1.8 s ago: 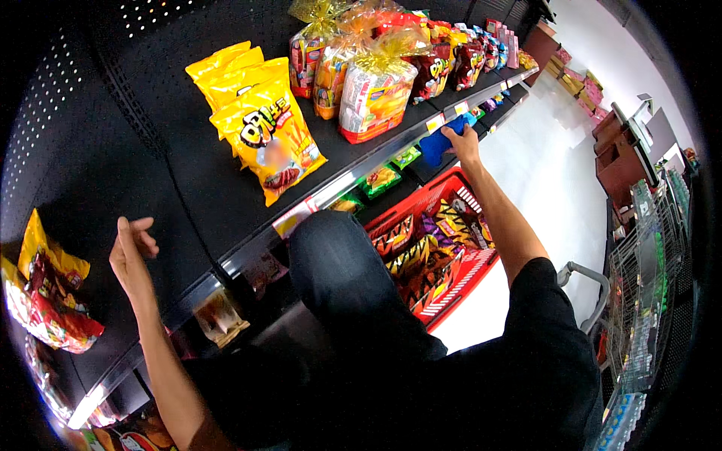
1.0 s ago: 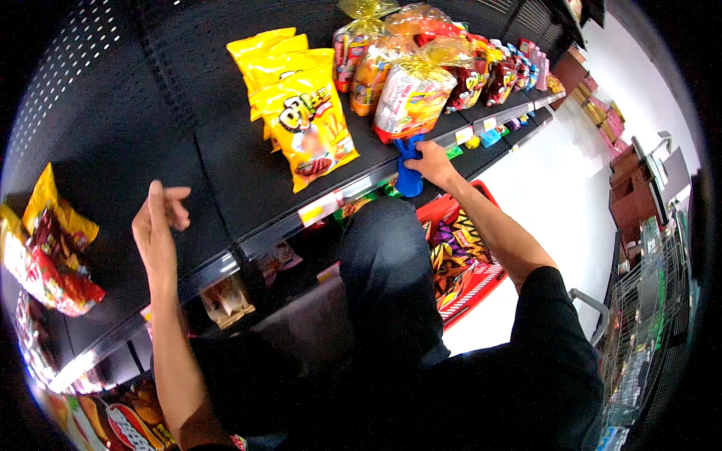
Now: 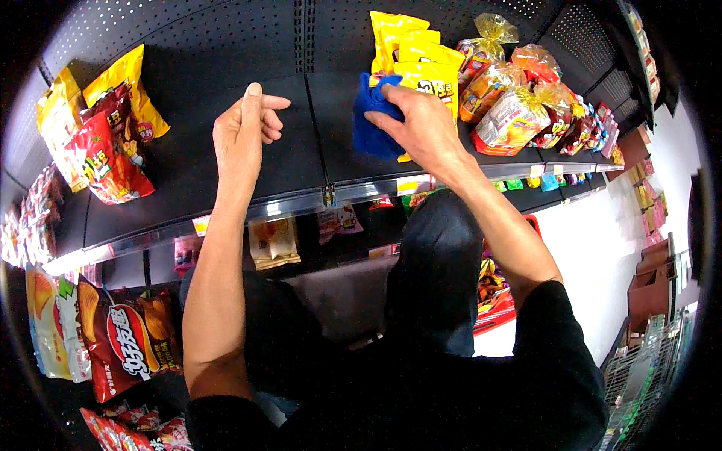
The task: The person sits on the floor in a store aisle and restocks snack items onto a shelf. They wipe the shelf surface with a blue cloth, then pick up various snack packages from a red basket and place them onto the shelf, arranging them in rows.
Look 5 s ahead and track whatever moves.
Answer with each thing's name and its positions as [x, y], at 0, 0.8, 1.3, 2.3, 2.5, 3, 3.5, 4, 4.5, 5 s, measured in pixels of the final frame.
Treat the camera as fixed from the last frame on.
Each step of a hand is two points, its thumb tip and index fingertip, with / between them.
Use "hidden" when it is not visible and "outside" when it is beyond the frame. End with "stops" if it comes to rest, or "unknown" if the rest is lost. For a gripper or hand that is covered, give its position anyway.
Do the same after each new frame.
blue cloth: [376, 117] [352, 155] [332, 122] [204, 110] [203, 117] [296, 132] [221, 162] [197, 130] [214, 121] [182, 163]
left hand: [258, 87]/[285, 106] [363, 166]/[346, 135] [348, 133]/[353, 111] [217, 109]/[209, 97] [224, 110]/[212, 100] [316, 146]/[316, 127] [243, 170]/[233, 145] [219, 125]/[205, 113] [228, 122]/[223, 109] [184, 175]/[180, 167]
right hand: [370, 125]/[384, 114] [418, 124]/[406, 120] [423, 132]/[413, 129] [391, 157]/[386, 149] [390, 156]/[386, 151] [389, 151]/[385, 149] [391, 155]/[388, 152] [382, 165]/[378, 160] [372, 166]/[369, 162] [382, 164]/[379, 161]

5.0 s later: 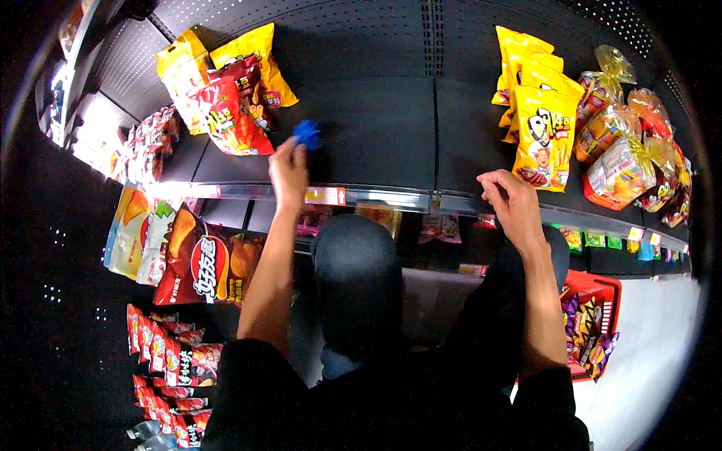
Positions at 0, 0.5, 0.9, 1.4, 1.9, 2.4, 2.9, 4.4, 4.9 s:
blue cloth: [306, 135] [297, 185] [357, 186] [437, 190] outside [454, 3] [452, 48] outside [380, 34]
left hand: [306, 146]/[303, 138] [299, 183]/[295, 182] [359, 188]/[354, 182] [425, 156]/[419, 153] outside [470, 15]/[470, 6] [454, 52]/[462, 49] outside [370, 32]/[375, 24]
right hand: [489, 184]/[487, 181] [478, 188]/[477, 182] [486, 180]/[487, 178] [493, 184]/[493, 181] [489, 191]/[490, 189] [483, 201]/[483, 192] [479, 199]/[480, 192] [468, 207]/[471, 205] [464, 212]/[467, 206]

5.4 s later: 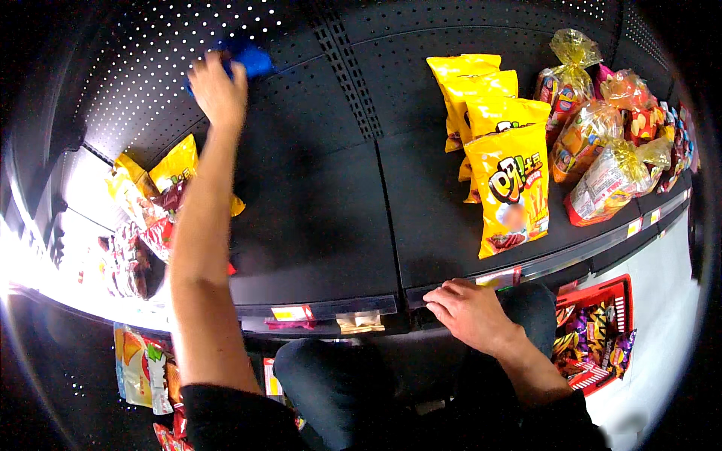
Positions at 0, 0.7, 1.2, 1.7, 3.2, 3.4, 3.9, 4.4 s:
blue cloth: [237, 65] [178, 58] [252, 170] [305, 159] [388, 238] [403, 276] [481, 357] [603, 399]
left hand: [231, 64]/[220, 56] [188, 75]/[168, 70] [249, 174]/[240, 169] [317, 165]/[305, 159] [381, 231]/[398, 224] [385, 259]/[410, 255] [434, 321]/[445, 306] [433, 311]/[446, 299]
right hand: [430, 309]/[435, 303] [434, 306]/[436, 301] [436, 308]/[434, 297] [428, 317]/[426, 306] [454, 267]/[448, 258] [473, 263]/[443, 260] [508, 343]/[498, 321] [622, 384]/[624, 375]

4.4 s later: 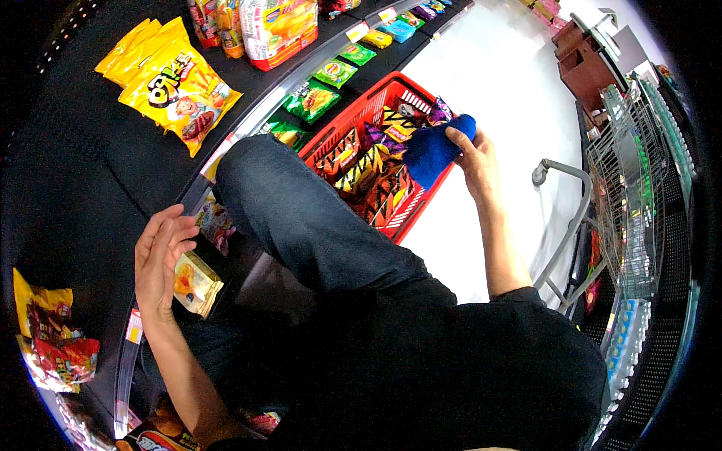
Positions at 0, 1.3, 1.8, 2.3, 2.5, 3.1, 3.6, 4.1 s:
blue cloth: [437, 150] [440, 178] stops
orange and black Lay's chip bag: [387, 196] [387, 196] [382, 202] [389, 153] [366, 114] [76, 192] [82, 212] [88, 200]
left hand: [169, 221]/[181, 207] [181, 220]/[189, 211] [181, 221]/[192, 214] [183, 217]/[193, 207] [184, 214]/[187, 198] [105, 240]/[68, 221] [95, 236]/[80, 225] [100, 241]/[91, 238]
right hand: [454, 128]/[452, 124] [423, 206]/[421, 208] [396, 192]/[389, 184] [425, 123]/[423, 117] [429, 45]/[427, 39] [31, 157]/[35, 147] [45, 188]/[42, 184] [130, 197]/[118, 171]

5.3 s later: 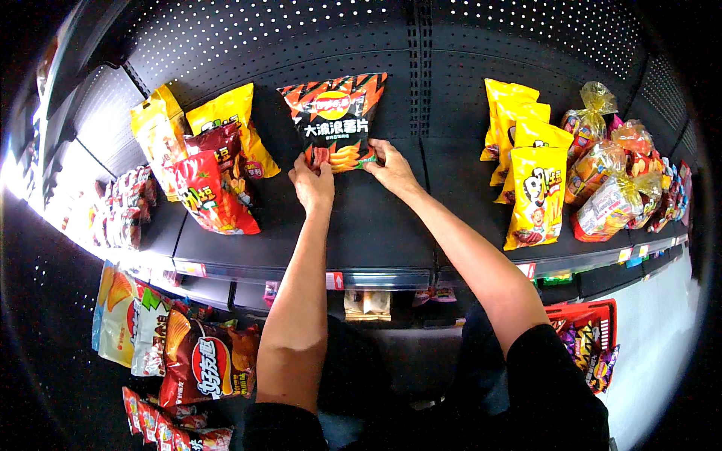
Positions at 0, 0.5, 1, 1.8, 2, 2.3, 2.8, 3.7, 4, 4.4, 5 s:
orange and black Lay's chip bag: [334, 123] [325, 120] [325, 117] [328, 113] [327, 115] [329, 114] [338, 119] [340, 119] [344, 118] [333, 107] [333, 107]
yellow and black Lay's chip bag: [555, 360] [555, 360] [555, 360] [555, 360] [555, 360] [537, 351] [533, 355] [531, 361] [531, 364] [576, 358] [550, 239]
left hand: [323, 164]/[301, 155] [324, 164]/[300, 154] [322, 165]/[297, 152] [345, 149]/[349, 154] [337, 147]/[343, 149] [350, 151]/[355, 160] [381, 168]/[378, 180] [387, 176]/[389, 185] [396, 177]/[392, 191] [410, 180]/[412, 189] [496, 266]/[490, 191]
right hand: [364, 164]/[371, 141] [358, 161]/[366, 138] [353, 162]/[362, 137] [471, 325]/[467, 314] [545, 327]/[541, 315] [532, 348]/[535, 336] [528, 363]/[528, 357] [545, 360]/[543, 352] [543, 370]/[543, 364] [602, 359]/[604, 355] [585, 196]/[584, 189]

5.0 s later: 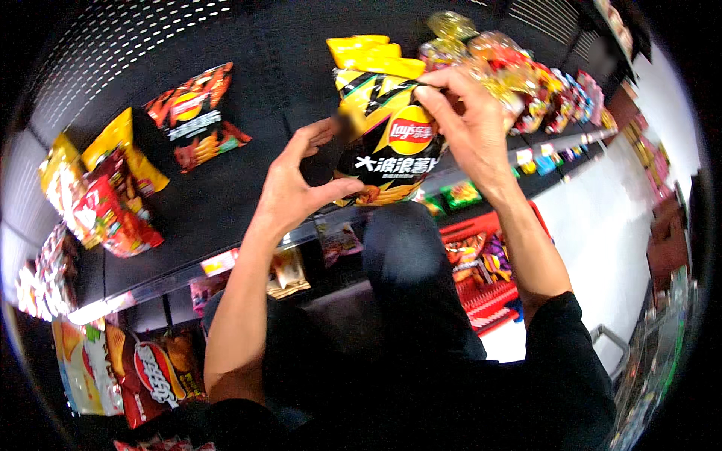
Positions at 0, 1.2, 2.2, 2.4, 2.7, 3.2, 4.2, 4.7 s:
yellow and black Lay's chip bag: [389, 138] [271, 146] [191, 147] [194, 146] [198, 146] [193, 144] [204, 135] [197, 131]
left hand: [360, 186]/[333, 125] [282, 180]/[260, 141] [198, 174]/[185, 168] [198, 171]/[182, 165] [202, 173]/[182, 171] [165, 161]/[162, 161] [223, 138]/[230, 149] [261, 142]/[265, 149]
right hand: [423, 94]/[423, 90] [334, 138]/[330, 119] [232, 167]/[234, 149] [237, 165]/[238, 146] [246, 169]/[245, 148] [278, 191]/[271, 188] [471, 262]/[474, 252] [463, 252]/[458, 246]

